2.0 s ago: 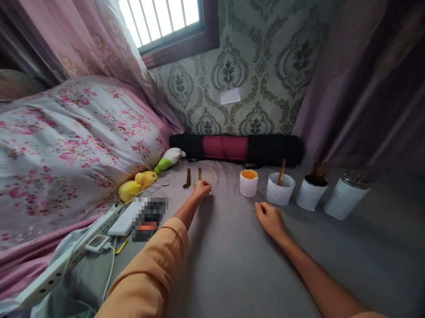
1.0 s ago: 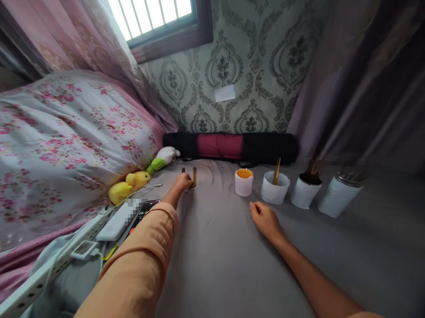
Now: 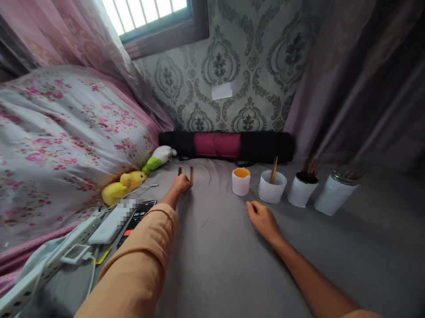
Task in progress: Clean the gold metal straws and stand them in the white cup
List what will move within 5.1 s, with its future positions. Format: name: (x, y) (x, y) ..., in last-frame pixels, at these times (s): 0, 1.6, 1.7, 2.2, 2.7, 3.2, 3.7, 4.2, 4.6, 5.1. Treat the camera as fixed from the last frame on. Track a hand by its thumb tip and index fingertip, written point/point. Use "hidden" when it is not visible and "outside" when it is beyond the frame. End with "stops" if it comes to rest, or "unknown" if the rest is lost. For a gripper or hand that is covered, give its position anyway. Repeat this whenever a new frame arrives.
gold metal straw: hidden hidden (195, 176) (199, 179) (205, 184) (215, 185) (220, 187) (229, 183) (239, 184) (248, 194)
right hand: (249, 203)/(249, 213) (248, 203)/(248, 212) (248, 203)/(248, 212) (248, 204)/(249, 212) (249, 204)/(249, 212) (249, 203)/(248, 212) (249, 203)/(245, 209) (250, 204)/(245, 208) (250, 204)/(244, 205) (248, 205)/(244, 201)

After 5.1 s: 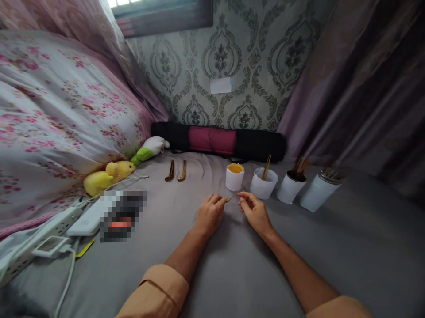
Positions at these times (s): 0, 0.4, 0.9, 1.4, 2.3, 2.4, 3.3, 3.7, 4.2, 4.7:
gold metal straw: (242, 189) (243, 192) (246, 193) (248, 193) (252, 193) (253, 193) (251, 193) (251, 195) (251, 196) (253, 197)
left hand: (225, 205)/(232, 200) (226, 207)/(231, 202) (225, 207)/(230, 205) (226, 206)/(231, 206) (229, 210)/(234, 204) (229, 212)/(235, 204) (235, 214)/(239, 210) (237, 216)/(241, 212) stops
right hand: (242, 199)/(238, 195) (241, 200)/(237, 194) (241, 197)/(237, 196) (241, 197)/(238, 197) (246, 195)/(242, 196) (246, 195)/(242, 196) (248, 197)/(244, 198) (248, 198)/(244, 199) (249, 196)/(245, 198) (261, 188)/(256, 190)

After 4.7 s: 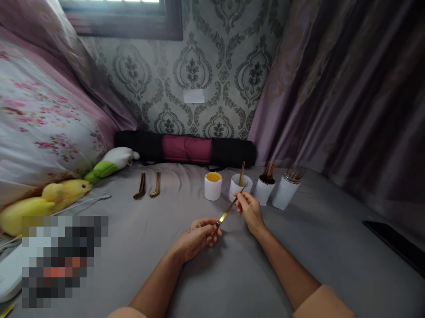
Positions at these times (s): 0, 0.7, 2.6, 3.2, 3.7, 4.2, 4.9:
gold metal straw: (232, 205) (235, 204) hidden (262, 169) (250, 172) (243, 172) (240, 174)
left hand: (219, 229)/(222, 224) (218, 228)/(220, 222) (208, 218)/(212, 214) stops
right hand: (239, 194)/(235, 197) (256, 185)/(249, 187) unknown

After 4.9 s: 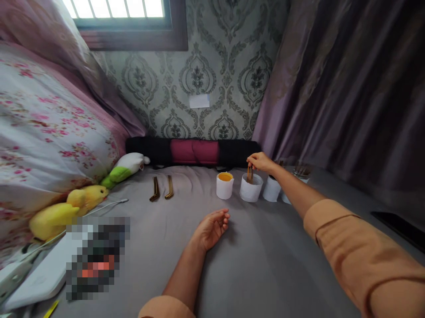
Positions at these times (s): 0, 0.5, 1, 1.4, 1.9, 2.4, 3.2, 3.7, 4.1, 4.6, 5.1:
right hand: (248, 160)/(246, 163) (245, 159)/(244, 160) (249, 159)/(248, 160) (250, 160)/(248, 160) (250, 159)/(248, 158) (251, 156)/(249, 157) (257, 155)/(254, 161) (260, 164)/(258, 174) (253, 176)/(252, 186) (236, 194)/(234, 205) (234, 200)/(233, 209)

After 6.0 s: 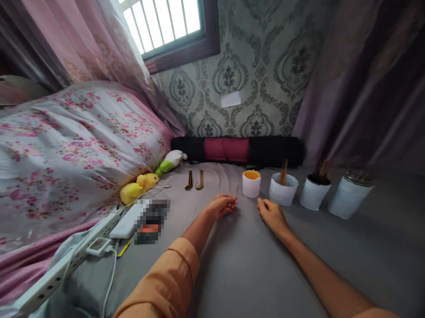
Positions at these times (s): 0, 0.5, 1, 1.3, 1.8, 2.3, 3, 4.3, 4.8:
left hand: (237, 201)/(236, 199) (219, 194)/(217, 193) (201, 188)/(202, 188) stops

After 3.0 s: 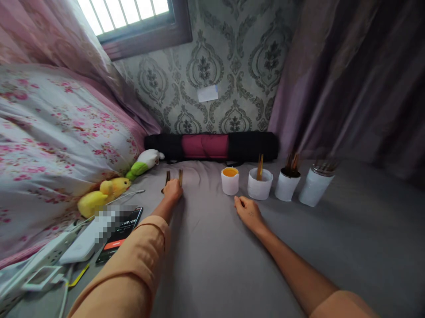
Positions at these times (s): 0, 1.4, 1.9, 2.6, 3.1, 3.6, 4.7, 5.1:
gold metal straw: hidden hidden hidden (184, 179) (187, 181) (189, 183) (203, 188) (205, 187)

